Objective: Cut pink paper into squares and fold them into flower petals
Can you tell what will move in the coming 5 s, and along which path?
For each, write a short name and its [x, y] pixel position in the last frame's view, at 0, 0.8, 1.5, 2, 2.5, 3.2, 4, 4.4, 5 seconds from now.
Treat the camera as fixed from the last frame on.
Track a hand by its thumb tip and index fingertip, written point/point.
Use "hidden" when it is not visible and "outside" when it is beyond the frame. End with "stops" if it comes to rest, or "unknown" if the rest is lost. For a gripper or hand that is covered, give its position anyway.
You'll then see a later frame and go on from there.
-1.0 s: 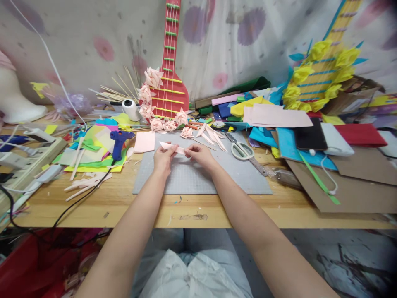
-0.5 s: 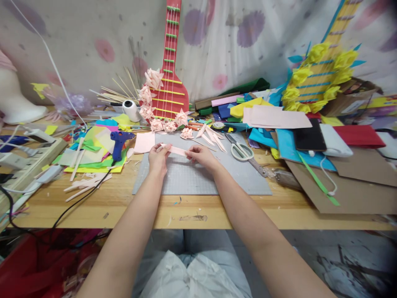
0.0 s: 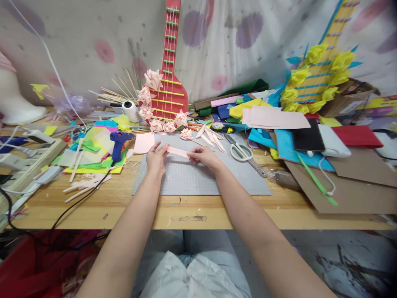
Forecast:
folded pink paper petal: [177, 151] [179, 152] [177, 151] [178, 151] [182, 151] [185, 153] [180, 151] [172, 149] [170, 153]
left hand: [167, 145]/[160, 141] [176, 149]/[167, 143] [171, 148]/[160, 144] [174, 148]/[164, 144] [185, 156]/[186, 145] [174, 153]/[173, 143] [174, 148]/[163, 142] [172, 145]/[178, 143] [166, 141]/[174, 143]
right hand: [186, 154]/[189, 157] [187, 153]/[188, 153] [188, 152]/[188, 154] [188, 151]/[189, 151] [187, 153]/[186, 154] [197, 148]/[196, 149] [191, 151]/[192, 149] [186, 150]/[189, 149] [221, 147]/[221, 140]

